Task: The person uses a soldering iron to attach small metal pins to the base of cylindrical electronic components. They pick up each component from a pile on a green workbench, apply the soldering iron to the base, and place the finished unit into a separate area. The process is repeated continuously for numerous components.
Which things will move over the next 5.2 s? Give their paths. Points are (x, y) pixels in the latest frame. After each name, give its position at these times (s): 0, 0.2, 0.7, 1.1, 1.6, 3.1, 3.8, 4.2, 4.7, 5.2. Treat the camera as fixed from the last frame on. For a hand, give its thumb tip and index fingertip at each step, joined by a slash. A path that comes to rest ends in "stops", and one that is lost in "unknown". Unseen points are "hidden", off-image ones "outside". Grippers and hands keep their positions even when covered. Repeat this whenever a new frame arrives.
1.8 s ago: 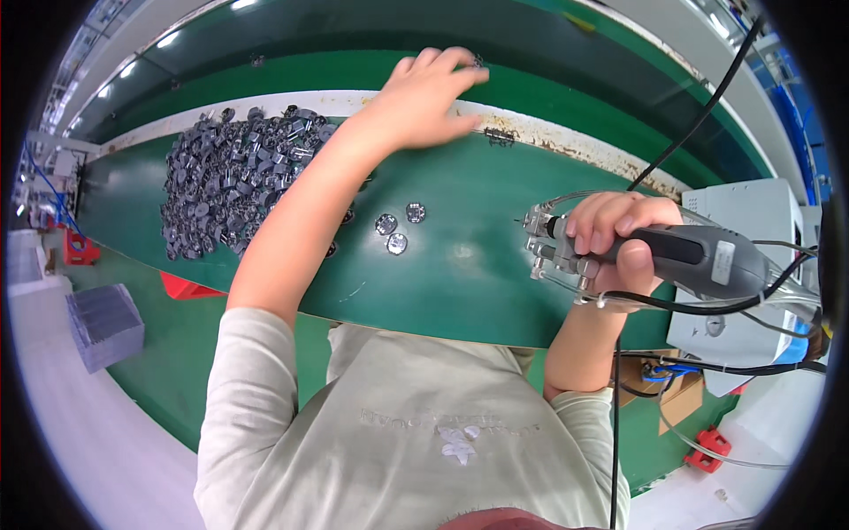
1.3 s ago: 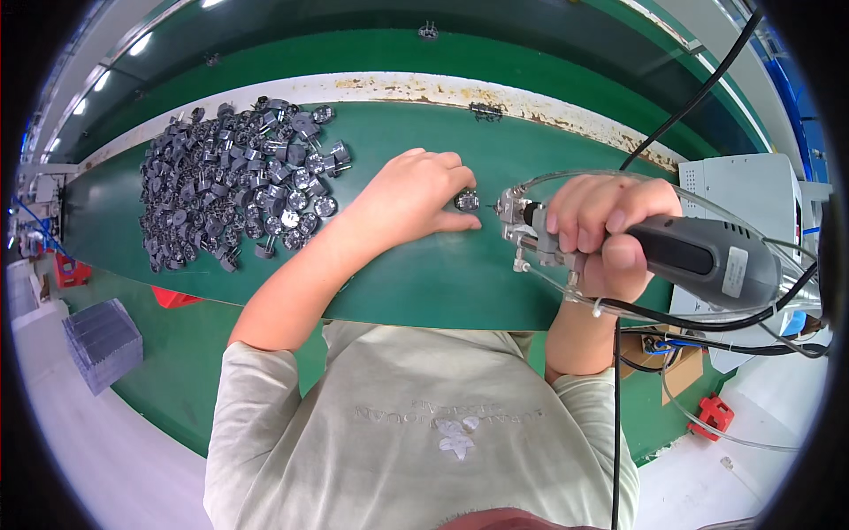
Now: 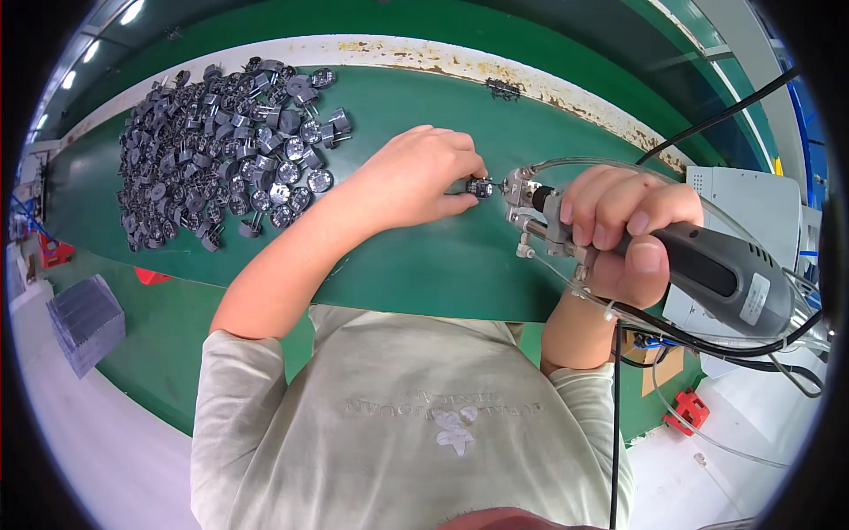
gray electric screwdriver: (667, 254) (667, 254) (654, 249) (699, 284) (660, 266) (667, 289) (669, 292) (665, 279) (649, 262) (636, 258)
left hand: (469, 200)/(475, 175) (468, 198)/(475, 175) (470, 198)/(476, 177) (471, 198)/(479, 174) (467, 197)/(477, 177) (480, 201)/(486, 181) (478, 205)/(470, 197) (473, 203)/(483, 176) (467, 200)/(476, 176) (467, 198)/(476, 178)
right hand: (642, 263)/(641, 221) (640, 263)/(642, 222) (595, 220)/(607, 211) (673, 296)/(677, 249) (619, 283)/(627, 235) (665, 336)/(675, 268) (691, 371)/(680, 296) (675, 345)/(672, 276) (622, 310)/(637, 244) (621, 305)/(622, 245)

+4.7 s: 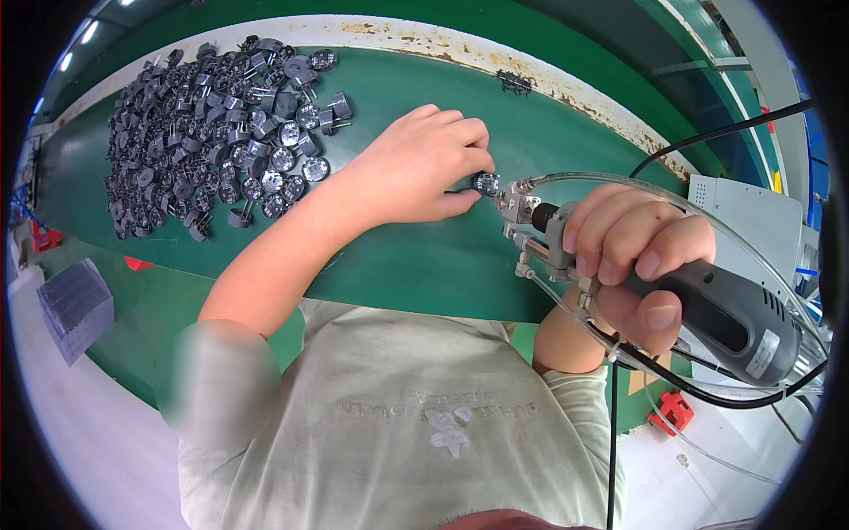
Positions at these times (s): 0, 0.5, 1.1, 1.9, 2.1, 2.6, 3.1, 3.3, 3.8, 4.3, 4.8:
gray electric screwdriver: (667, 285) (656, 280) (639, 248) (673, 239) (678, 219) (722, 226) (714, 305) (710, 315) (746, 316) (737, 300) (732, 277)
round black plug insert: (486, 183) (487, 184) (473, 179) (429, 59) (422, 41) outside stops
round black plug insert: hidden hidden hidden hidden hidden hidden (446, 196) (446, 196) (445, 190) (444, 184) (475, 165)
left hand: (470, 195)/(481, 170) (470, 194)/(480, 174) (468, 190)/(479, 175) outside (409, 15)/outside (424, 150)/(412, 94) (396, 126)/(380, 69) (386, 159)/(377, 99) (451, 225)/(480, 179) (437, 181)/(437, 127) (466, 185)/(484, 154)
right hand: (635, 332)/(656, 265) (637, 329)/(641, 264) (525, 231)/(568, 222) (636, 297)/(662, 232) (653, 276)/(661, 208) (667, 235)/(678, 207) (680, 279)/(694, 262) (657, 294)/(688, 273) (714, 263)/(731, 275) (697, 274)/(715, 265) (680, 264)/(700, 243)

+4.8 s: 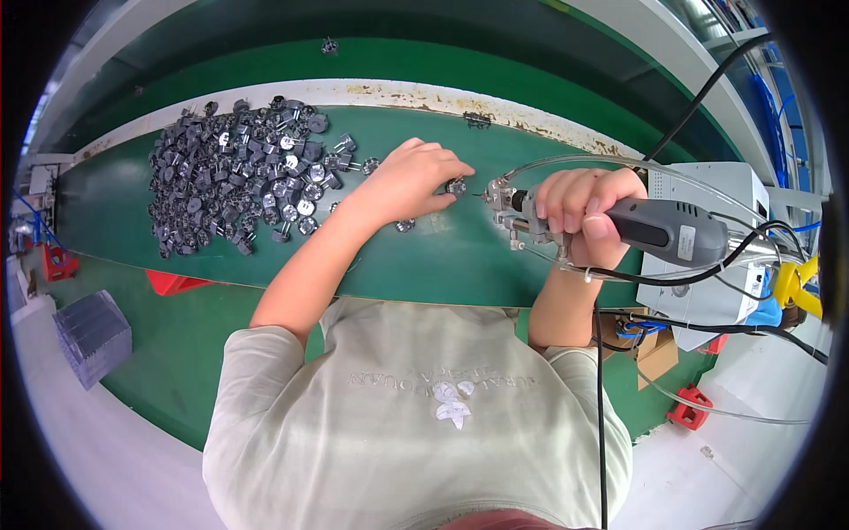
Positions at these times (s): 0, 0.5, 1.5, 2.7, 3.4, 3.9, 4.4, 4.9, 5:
gray electric screwdriver: (626, 221) (593, 199) (568, 186) (580, 203) (553, 198) (617, 203) (606, 210) (595, 209) (593, 209)
round black plug insert: (455, 187) (456, 186) (453, 184) (445, 181) (435, 186) (443, 72) (281, 56) stops
round black plug insert: hidden hidden hidden hidden hidden (405, 195) (448, 187) (459, 188) (458, 189)
left hand: (449, 203)/(460, 178) (449, 200)/(453, 182) (451, 202)/(453, 184) (450, 198)/(456, 181) (450, 198)/(456, 183) (447, 83)/(446, 64) (437, 204)/(451, 184) (451, 202)/(472, 175) (451, 202)/(471, 176)
right hand: (575, 218)/(597, 205) (541, 195)/(566, 185) (495, 179)/(524, 173) (526, 201)/(546, 190) (479, 202)/(505, 194) (585, 198)/(599, 180) (553, 205)/(575, 195) (539, 201)/(562, 191) (538, 202)/(561, 192)

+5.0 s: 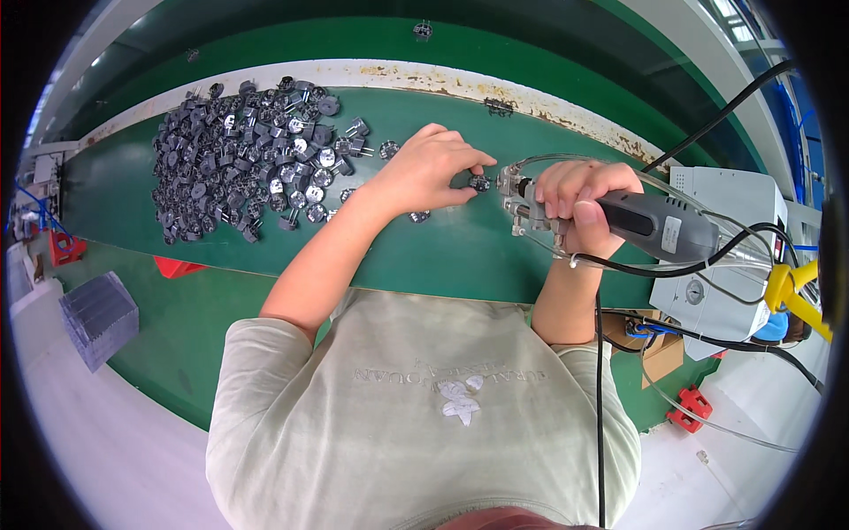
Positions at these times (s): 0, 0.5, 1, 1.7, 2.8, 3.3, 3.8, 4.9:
gray electric screwdriver: (621, 215) (614, 216) (599, 217) (612, 220) (670, 261) (650, 241) (629, 232) (638, 267)
round black plug insert: (479, 183) (478, 183) (478, 187) (468, 187) (478, 143) (469, 42) stops
round black plug insert: hidden hidden hidden hidden hidden (428, 164) (469, 183) (469, 191)
left hand: (467, 191)/(489, 165) (468, 192)/(489, 166) (469, 191)/(487, 168) (466, 191)/(489, 168) (473, 140)/(492, 112) (427, 175)/(442, 153) (466, 202)/(466, 177) (481, 201)/(479, 194)
right hand: (564, 202)/(588, 192) (551, 206)/(580, 195) (532, 206)/(563, 198) (558, 212)/(580, 201) (645, 268)/(646, 234) (611, 244)/(620, 217) (576, 227)/(597, 211) (610, 283)/(613, 247)

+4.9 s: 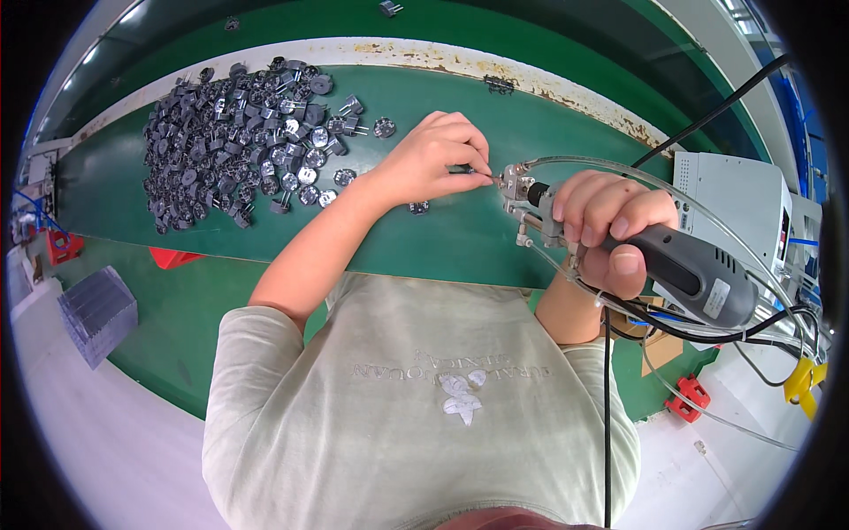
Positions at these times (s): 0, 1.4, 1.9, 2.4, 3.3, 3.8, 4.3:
gray electric screwdriver: (650, 252) (656, 241) (628, 221) (620, 224) (639, 257) (641, 261) (644, 245)
round black plug insert: (463, 167) (463, 167) (476, 174) (478, 174) stops
right hand: (621, 268)/(623, 229) (623, 258)/(628, 216) (594, 228)/(603, 197) (570, 230)/(587, 201) (616, 289)/(625, 240) (623, 294)/(630, 240) (619, 273)/(622, 222)

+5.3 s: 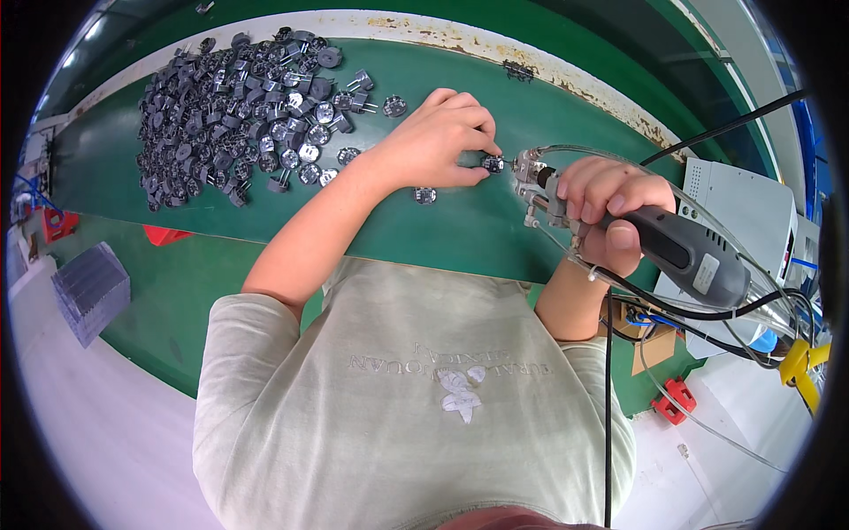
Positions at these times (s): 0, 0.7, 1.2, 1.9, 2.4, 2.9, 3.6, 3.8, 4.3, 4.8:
gray electric screwdriver: hidden (625, 194) (668, 257) (638, 238) (617, 234) (696, 287) (672, 255) (663, 239) (655, 225) (643, 211)
round black plug insert: (492, 163) (492, 163) (490, 164) (491, 164) (490, 164) (508, 77) outside outside outside hidden
round black plug insert: (424, 195) (424, 195) (424, 195) (424, 195) (424, 195) (424, 195) (483, 159) (492, 155) stops
left hand: (478, 173)/(492, 156) (477, 174)/(490, 156) (478, 173)/(493, 152) (477, 171)/(493, 154) (477, 172)/(491, 154) (492, 86)/(496, 67) (481, 172)/(501, 145) (487, 170)/(499, 141) (484, 172)/(490, 152) (484, 172)/(492, 152)

